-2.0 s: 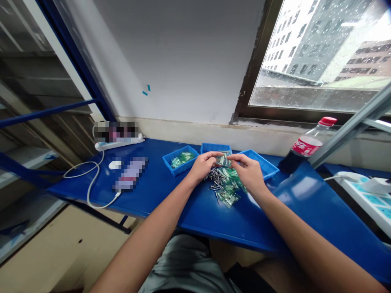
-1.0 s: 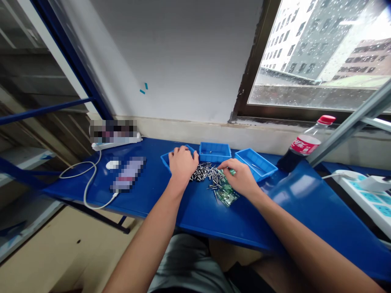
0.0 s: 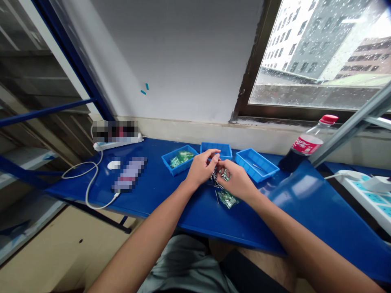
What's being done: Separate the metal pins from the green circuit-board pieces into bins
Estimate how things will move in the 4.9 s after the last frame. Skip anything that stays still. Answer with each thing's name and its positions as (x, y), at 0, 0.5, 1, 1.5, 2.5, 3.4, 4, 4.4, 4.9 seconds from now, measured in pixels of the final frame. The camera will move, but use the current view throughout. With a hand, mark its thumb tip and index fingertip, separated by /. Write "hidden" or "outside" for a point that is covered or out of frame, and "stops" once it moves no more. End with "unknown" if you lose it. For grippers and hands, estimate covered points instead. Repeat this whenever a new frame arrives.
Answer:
left hand: (218, 156)/(222, 153) (227, 164)/(228, 164) (220, 165)/(224, 162) (224, 162)/(225, 167) (223, 162)/(220, 156) (211, 150)/(209, 149) (214, 158)/(218, 156) (219, 160)/(223, 160) (219, 160)/(223, 161)
right hand: (220, 174)/(214, 168) (227, 164)/(223, 162) (222, 164)/(223, 162) (225, 164)/(224, 161) (225, 161)/(228, 156) (227, 159)/(229, 154) (218, 174)/(215, 173) (216, 179)/(218, 180) (216, 177)/(216, 179)

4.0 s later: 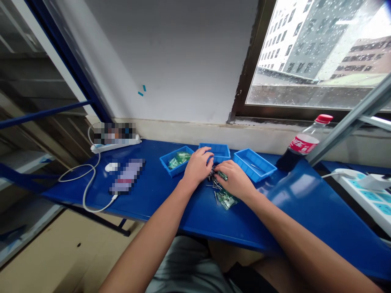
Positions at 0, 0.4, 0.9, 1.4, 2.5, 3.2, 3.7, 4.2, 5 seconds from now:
left hand: (212, 159)/(216, 156) (217, 161)/(221, 161) (217, 161)/(221, 161) (218, 160)/(222, 161) (220, 154)/(225, 157) (224, 161)/(225, 158) (218, 166)/(218, 158) (220, 160)/(217, 154) (221, 160)/(214, 160)
right hand: (217, 175)/(213, 174) (214, 179)/(216, 181) (214, 177)/(215, 179) (217, 174)/(216, 178) (225, 161)/(224, 159) (225, 162)/(224, 161) (221, 164)/(221, 166) (222, 162)/(221, 165) (219, 165)/(218, 168)

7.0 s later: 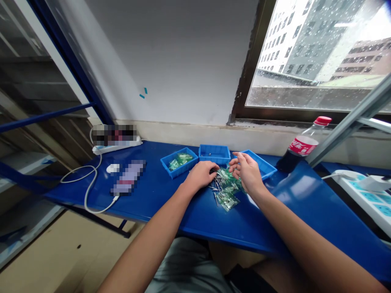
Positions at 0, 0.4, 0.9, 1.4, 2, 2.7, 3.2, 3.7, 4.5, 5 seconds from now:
thin metal pin: (238, 155) (232, 156) (222, 162) (223, 161) (222, 161) (220, 160) (221, 160) (224, 160) (241, 154) (239, 154)
left hand: (215, 173)/(220, 171) (214, 170)/(220, 166) (218, 162)/(218, 155) (221, 157)/(221, 155) (222, 163)/(219, 155) (222, 161)/(217, 161) (222, 161)/(221, 161) (225, 163)/(226, 159) (225, 176)/(227, 169) (225, 180)/(226, 174)
right hand: (236, 153)/(233, 155) (232, 155)/(228, 158) (222, 164)/(223, 162) (223, 167)/(223, 162) (220, 165)/(219, 167) (220, 165)/(220, 162) (220, 166)/(217, 164) (221, 164)/(222, 166) (239, 153)/(235, 157) (238, 153)/(232, 159)

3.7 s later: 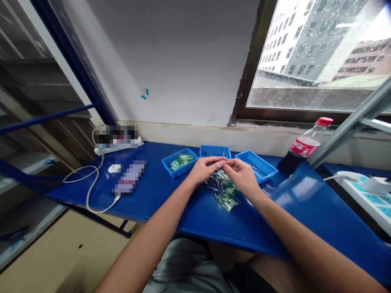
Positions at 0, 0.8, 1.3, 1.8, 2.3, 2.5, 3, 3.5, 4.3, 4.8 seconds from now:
thin metal pin: (225, 160) (242, 155) (240, 155) (240, 155) (240, 156) (239, 156) (245, 154) (248, 154) hidden hidden
left hand: (226, 163)/(227, 160) (226, 177)/(228, 170) (226, 180)/(227, 174) (229, 181)/(232, 169) (229, 180)/(233, 177) (230, 178)/(231, 176) (234, 175)/(234, 175) (231, 171)/(233, 172) (224, 159)/(220, 153) (230, 172)/(229, 160)
right hand: (222, 165)/(223, 167) (240, 154)/(236, 158) (239, 154)/(233, 160) (238, 154)/(233, 160) (238, 155)/(234, 161) (239, 155)/(234, 160) (245, 152)/(239, 159) (247, 151)/(240, 158) (226, 162)/(229, 158) (235, 155)/(231, 158)

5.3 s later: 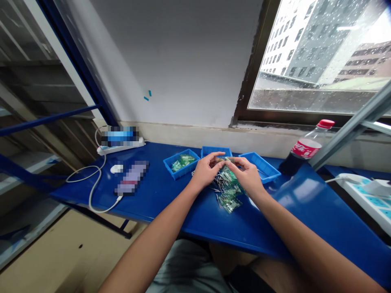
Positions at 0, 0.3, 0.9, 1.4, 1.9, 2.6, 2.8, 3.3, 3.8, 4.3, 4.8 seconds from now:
green circuit-board piece: (225, 160) (227, 160) (221, 159) (224, 159) (228, 164) (226, 160) (226, 162) (222, 161) (221, 159) (222, 160) (193, 153)
left hand: (224, 163)/(225, 155) (223, 161)/(220, 156) (219, 161)/(220, 153) (224, 163)/(221, 154) (228, 171)/(232, 161) (224, 162)/(219, 156) (229, 165)/(227, 159) (225, 165)/(223, 156) (225, 165)/(224, 156) (225, 164)/(222, 156) (195, 154)/(200, 148)

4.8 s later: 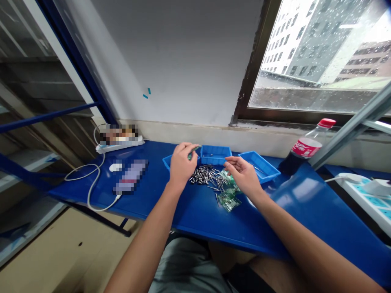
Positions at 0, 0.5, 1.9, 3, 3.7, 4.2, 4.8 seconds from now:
green circuit-board piece: (193, 152) (183, 160) hidden hidden hidden hidden hidden
left hand: (194, 153)/(200, 147) (187, 158)/(186, 157) (221, 161)/(220, 146) (226, 162)/(225, 157) (223, 168)/(225, 163) (221, 164)/(224, 164) (227, 166)/(226, 161)
right hand: (225, 163)/(225, 160) (213, 180)/(206, 176) (223, 165)/(222, 166) (227, 166)/(224, 162) (223, 167)/(222, 168) (228, 163)/(230, 161) (227, 169)/(226, 162)

